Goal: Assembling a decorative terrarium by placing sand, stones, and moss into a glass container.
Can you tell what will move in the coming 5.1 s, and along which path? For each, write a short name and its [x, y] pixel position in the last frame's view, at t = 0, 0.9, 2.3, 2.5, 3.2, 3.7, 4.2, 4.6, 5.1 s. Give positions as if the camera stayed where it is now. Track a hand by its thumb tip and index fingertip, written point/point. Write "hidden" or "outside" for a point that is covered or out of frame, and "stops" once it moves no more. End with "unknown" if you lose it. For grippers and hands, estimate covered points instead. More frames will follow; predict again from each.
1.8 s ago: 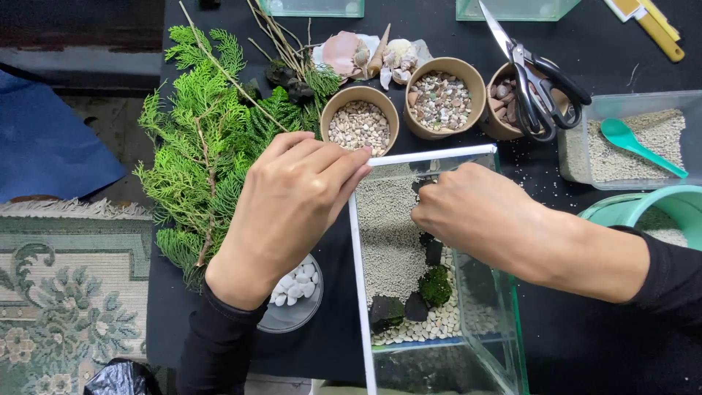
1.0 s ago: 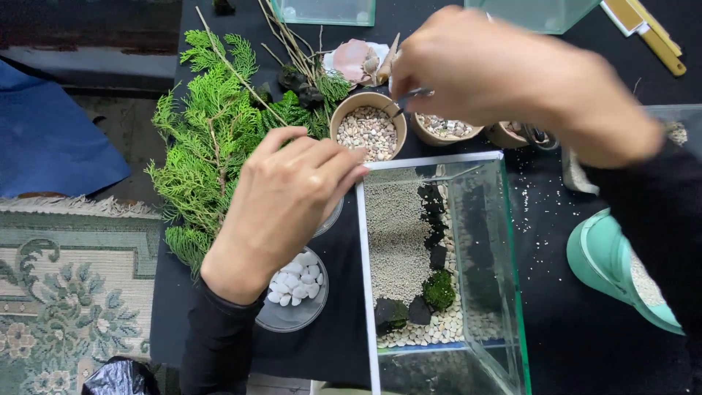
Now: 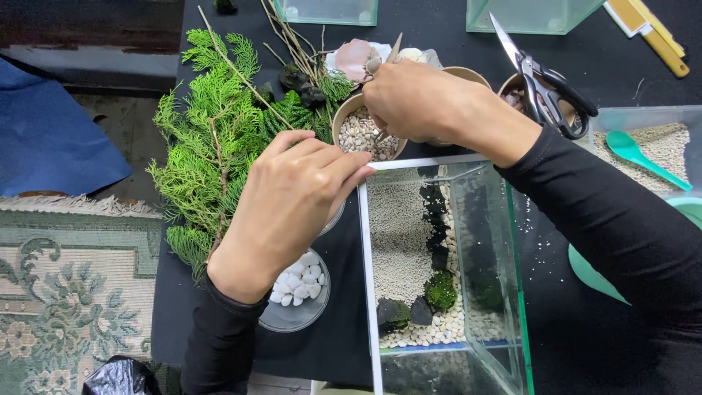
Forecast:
metal tweezers: [381, 133] hidden hidden hidden [382, 118] [382, 123] hidden hidden hidden
right hand: [397, 114]/[403, 130] [491, 236]/[475, 231] [510, 205]/[483, 210] [492, 163]/[459, 143] [393, 106]/[403, 110] [381, 99]/[393, 107] [382, 99]/[391, 108] [381, 101]/[391, 111] [385, 98]/[399, 106]

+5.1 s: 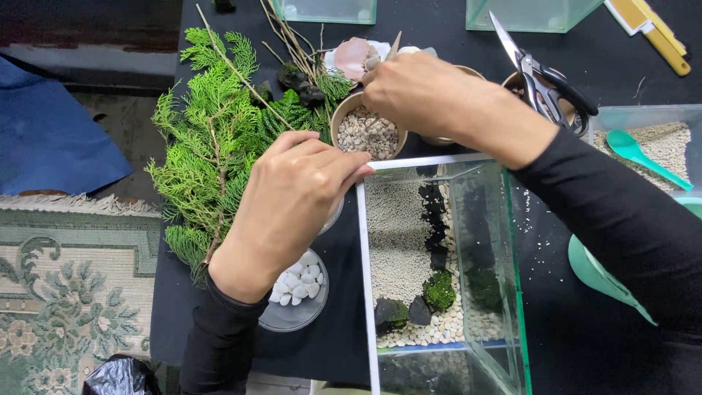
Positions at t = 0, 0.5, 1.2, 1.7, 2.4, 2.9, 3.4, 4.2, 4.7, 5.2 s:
metal tweezers: hidden hidden hidden hidden [443, 184] [437, 194] [417, 198] hidden hidden hidden
left hand: [368, 174]/[367, 159] [367, 175]/[368, 156] [366, 172]/[365, 155] [366, 174]/[367, 155] [444, 239]/[423, 176] [409, 192]/[393, 195] [403, 189]/[396, 203] [418, 198]/[405, 174] [416, 195]/[399, 174] [415, 194]/[399, 173]
right hand: [384, 99]/[398, 107] [558, 188]/[501, 185] [460, 215]/[460, 227] [459, 211]/[457, 227] [468, 197]/[450, 176] [436, 219]/[424, 182] [440, 219]/[438, 201] [472, 219]/[477, 235] [449, 210]/[450, 216] [444, 208]/[447, 217]

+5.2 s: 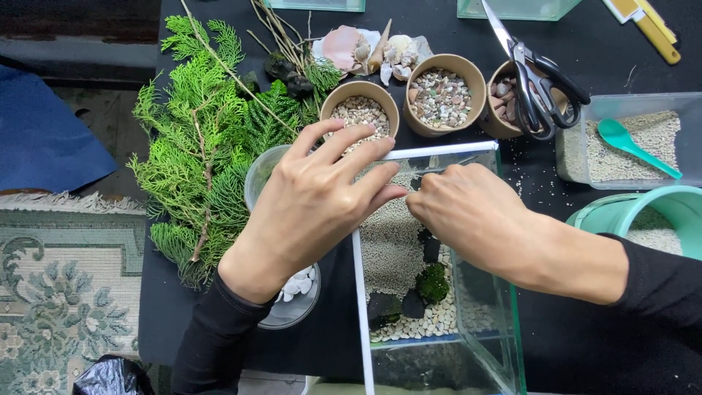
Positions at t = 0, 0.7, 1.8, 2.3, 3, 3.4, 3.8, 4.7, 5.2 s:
right hand: [436, 203]/[439, 212] [440, 204]/[440, 213] [437, 206]/[440, 215] [439, 206]/[440, 212] [427, 210]/[421, 217] [429, 212]/[427, 218] [435, 225]/[434, 232] stops

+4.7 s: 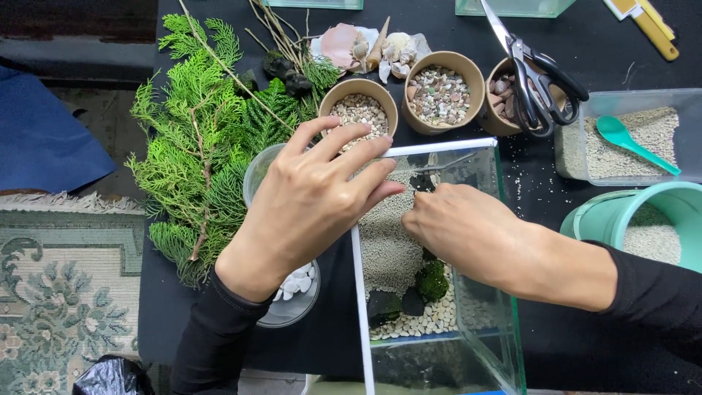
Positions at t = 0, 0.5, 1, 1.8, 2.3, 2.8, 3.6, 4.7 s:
metal tweezers: hidden hidden hidden hidden [416, 77] [377, 103] hidden hidden
left hand: [404, 187]/[387, 166] [403, 187]/[386, 166] [402, 188]/[387, 165] [404, 185]/[390, 155] [366, 161]/[357, 137] [361, 168]/[358, 151] [362, 168]/[359, 151] [365, 163]/[358, 153]
right hand: [433, 224]/[431, 230] [437, 221]/[434, 230] [434, 232]/[432, 238] [514, 171]/[520, 175] [403, 97]/[410, 74] [391, 102]/[403, 95] [369, 110]/[388, 97] [465, 254]/[468, 259]

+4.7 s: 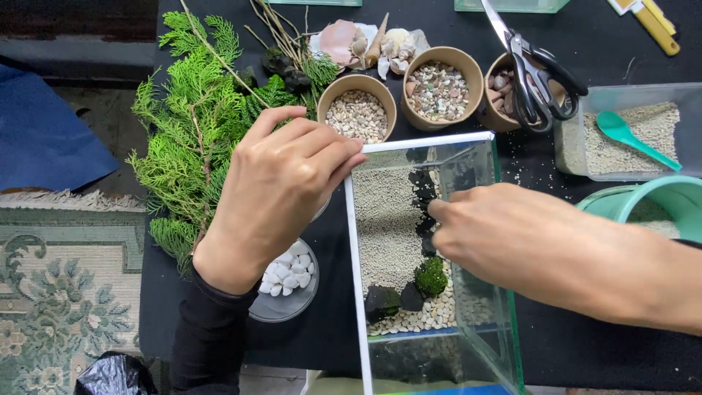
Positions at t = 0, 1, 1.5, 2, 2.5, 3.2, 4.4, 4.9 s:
left hand: [365, 158]/[358, 149] [362, 157]/[357, 150] [363, 157]/[358, 150] [363, 157]/[358, 150] [363, 158]/[356, 151] [363, 161]/[358, 151] [325, 143]/[318, 109] [331, 146]/[322, 111]
right hand: [465, 250]/[468, 254] [431, 243]/[442, 247] [429, 225]/[444, 241] [424, 232]/[439, 241] [422, 231]/[437, 238] [458, 234]/[467, 235] [376, 120]/[384, 114] [379, 117]/[376, 112]

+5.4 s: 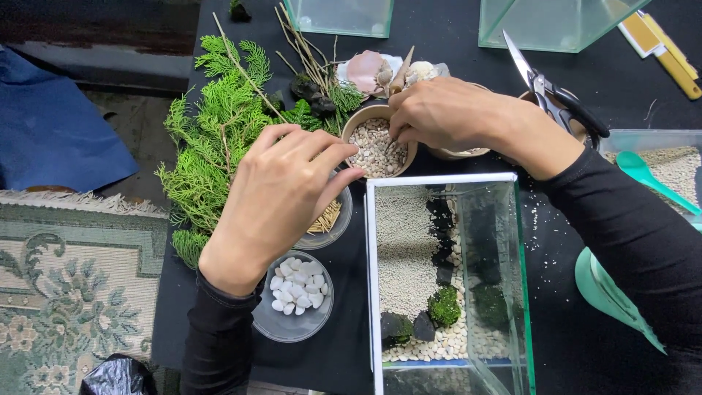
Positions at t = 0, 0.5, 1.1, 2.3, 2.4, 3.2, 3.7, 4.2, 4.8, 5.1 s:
metal tweezers: [393, 143] [395, 135] [393, 135] [392, 137] [393, 137] [442, 125] hidden hidden hidden hidden
left hand: [360, 177]/[354, 145] [361, 176]/[355, 147] [361, 175]/[355, 147] [363, 178]/[355, 149] [364, 178]/[356, 150] [366, 177]/[360, 151] [401, 193]/[390, 166] [401, 193]/[387, 173] stops
right hand: [399, 140]/[397, 138] [402, 137]/[405, 132] [400, 138]/[406, 134] [401, 136]/[408, 135] [400, 134]/[402, 135] [456, 116]/[440, 114] [486, 270]/[482, 269] [440, 261]/[459, 271] [440, 263]/[460, 273] [444, 259]/[464, 271]

